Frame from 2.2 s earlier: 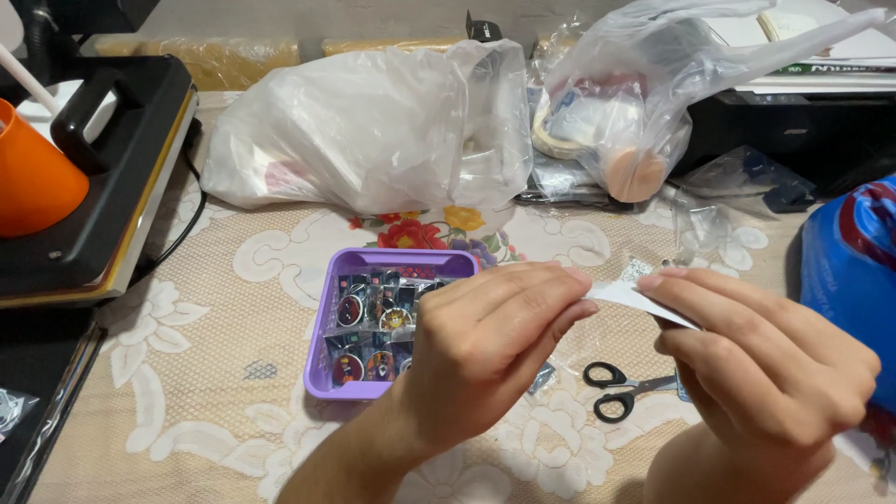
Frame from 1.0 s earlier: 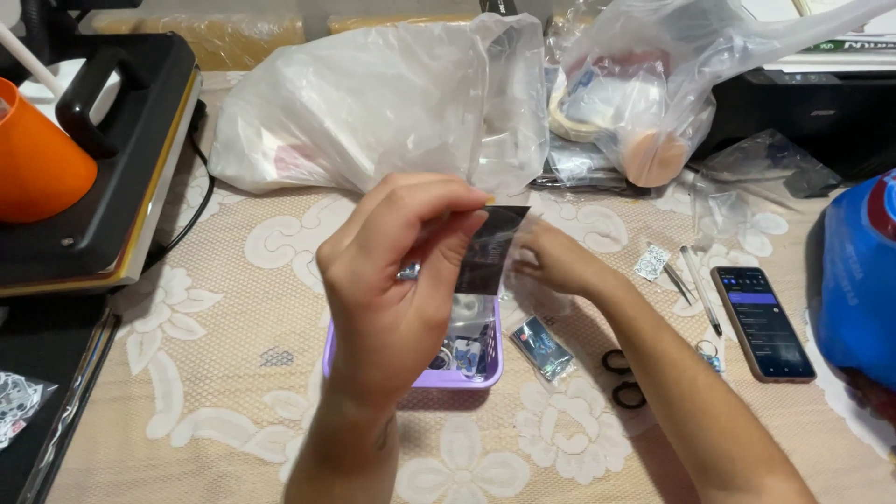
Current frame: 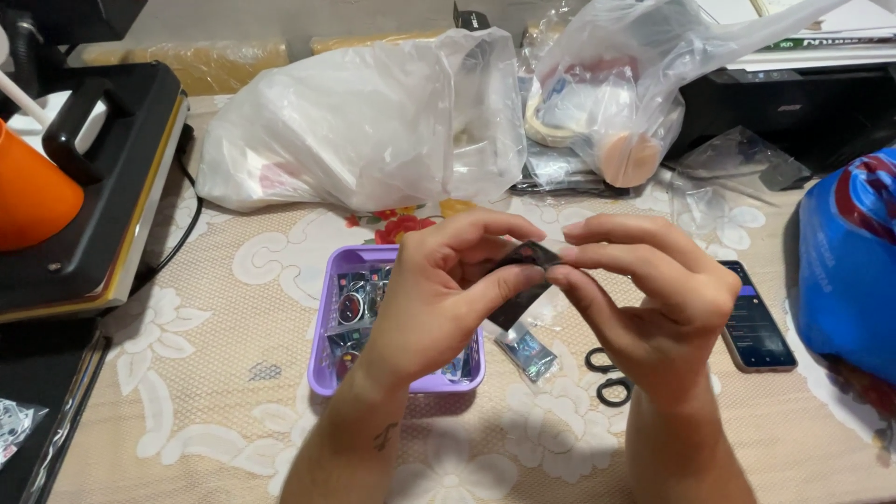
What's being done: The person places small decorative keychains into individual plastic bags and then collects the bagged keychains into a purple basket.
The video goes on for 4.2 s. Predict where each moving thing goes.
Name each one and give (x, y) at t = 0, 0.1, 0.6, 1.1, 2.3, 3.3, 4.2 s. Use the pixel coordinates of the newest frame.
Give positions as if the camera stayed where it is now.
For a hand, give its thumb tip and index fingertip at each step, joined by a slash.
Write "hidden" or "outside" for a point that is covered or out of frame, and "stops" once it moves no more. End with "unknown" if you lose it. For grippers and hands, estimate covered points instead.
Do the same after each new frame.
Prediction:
black backing card: (521, 286) (516, 297) (505, 272) hidden (514, 276) (549, 308) (524, 304)
small clear plastic bag: (532, 280) (528, 285) (536, 264) (494, 280) (525, 271) (553, 281) (534, 268)
rectangular keychain with yellow design: (688, 362) (688, 362) (688, 362) (688, 362) (688, 362) (688, 329) (629, 272)
left hand: (541, 272)/(541, 241) (540, 270)/(541, 240) (510, 244)/(526, 214) (472, 255)/(473, 262) (535, 252)/(540, 186) (551, 264)/(547, 195) (533, 247)/(524, 173)
right hand: (553, 266)/(569, 256) (537, 284)/(553, 260) (587, 206)/(606, 188) (516, 296)/(510, 276) (664, 284)/(666, 271) (681, 300)/(687, 305) (646, 241)/(655, 275)

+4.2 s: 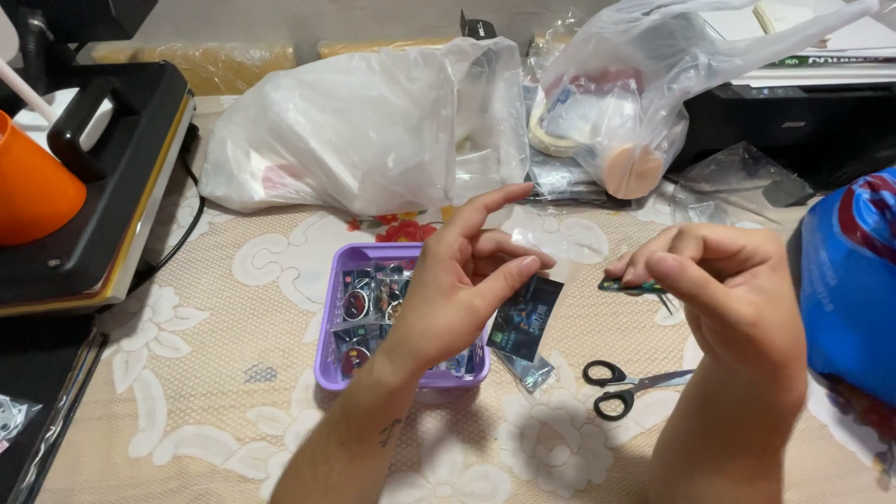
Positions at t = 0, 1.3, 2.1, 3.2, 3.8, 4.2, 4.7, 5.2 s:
black backing card: (526, 316) hidden hidden (579, 332) (569, 336) (566, 349) (567, 350) (585, 345)
small clear plastic bag: (538, 280) (562, 301) hidden (588, 316) (581, 315) (580, 318) (586, 319) (593, 316)
rectangular keychain with yellow design: (633, 287) (653, 310) (625, 333) (627, 294) (628, 290) (609, 295) (603, 305) (587, 313)
left hand: (538, 259)/(530, 185) (560, 306)/(545, 231) (571, 340)/(578, 278) (571, 328)/(586, 234) (561, 320)/(578, 232) (573, 322)/(578, 231) (574, 328)/(590, 247) (587, 331)/(588, 235)
right hand: (651, 257)/(659, 291) (661, 315)/(688, 284) (659, 318)/(680, 297) (656, 270)/(661, 275) (665, 279)/(675, 252) (654, 299)/(646, 261) (645, 312)/(663, 294) (638, 301)/(647, 299)

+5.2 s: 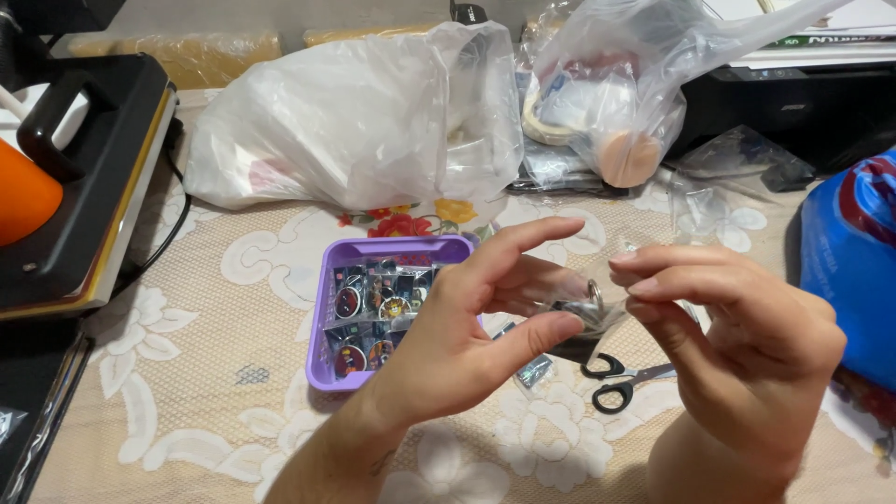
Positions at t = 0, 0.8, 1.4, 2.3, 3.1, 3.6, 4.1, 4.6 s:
black backing card: (577, 342) (589, 319) (579, 336) (538, 308) (492, 322) (380, 324) hidden hidden
small clear plastic bag: (585, 311) (598, 307) (583, 316) (546, 290) (496, 309) (384, 312) hidden hidden
rectangular keychain with yellow design: (578, 309) (585, 314) (584, 330) (540, 301) (493, 317) (381, 321) hidden hidden
left hand: (579, 327)/(579, 226) (589, 336)/(594, 257) (565, 298)/(571, 287) (539, 269)/(530, 254) (482, 293)/(492, 279) (368, 287)/(363, 294) (340, 294)/(312, 239) (374, 300)/(340, 231)
right hand: (632, 294)/(641, 292) (641, 288)/(649, 292) (643, 284)/(668, 248) (588, 277)/(595, 279) (530, 297)/(538, 282) (414, 298)/(417, 293) (398, 335)/(386, 321) (455, 327)/(460, 290)

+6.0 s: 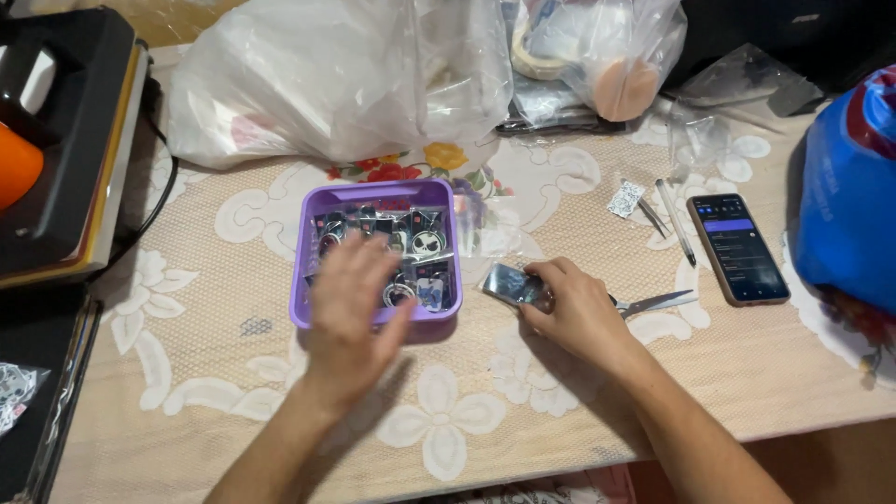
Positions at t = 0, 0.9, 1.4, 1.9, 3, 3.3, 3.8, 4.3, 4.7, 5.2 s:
bagged dark blue keychain: (512, 286) (522, 307) (508, 307) (492, 308) (493, 327) (459, 386) (435, 227) (421, 173) stops
left hand: (417, 296)/(402, 247) (538, 338)/(535, 279) (515, 323)/(510, 272) (503, 321)/(487, 259) (502, 308)/(501, 297) (474, 359)/(477, 354) (372, 206)/(361, 232) (433, 235)/(422, 225) (443, 232)/(426, 222) (451, 237)/(434, 219)
right hand: (525, 310)/(526, 270) (520, 327)/(520, 310) (509, 320)/(511, 295) (500, 308)/(493, 292) (510, 307)/(506, 297) (487, 368)/(486, 360) (475, 217)/(474, 205) (448, 167)/(447, 160) stops

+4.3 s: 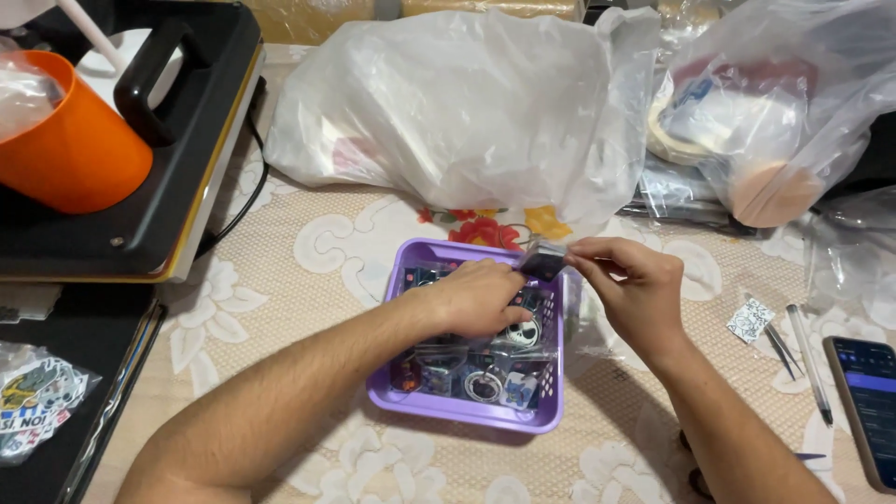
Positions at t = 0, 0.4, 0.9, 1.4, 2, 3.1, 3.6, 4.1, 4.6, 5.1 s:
bagged dark blue keychain: (542, 259) (542, 261) (542, 261) (537, 264) (532, 276) stops
larger clear plastic bag: (595, 325) (595, 325) (595, 325) (595, 325) (593, 317) (786, 444) (706, 416) (644, 435) (631, 500) (569, 501)
left hand: (528, 317)/(512, 297) (549, 326)/(520, 299) (559, 337)/(528, 296) (561, 324)/(537, 297) (522, 344)/(530, 292) (688, 426)/(737, 348) (643, 465)/(668, 388) (592, 468)/(560, 341) (517, 445)/(562, 463) (525, 428)/(535, 453)
right hand: (570, 256)/(573, 250) (567, 253)/(568, 248) (572, 257)/(573, 250) (553, 271)/(552, 263) (597, 326)/(622, 282) (867, 358)/(873, 285) (700, 468)/(735, 419) (643, 473)/(720, 390) outside outside/(598, 480)

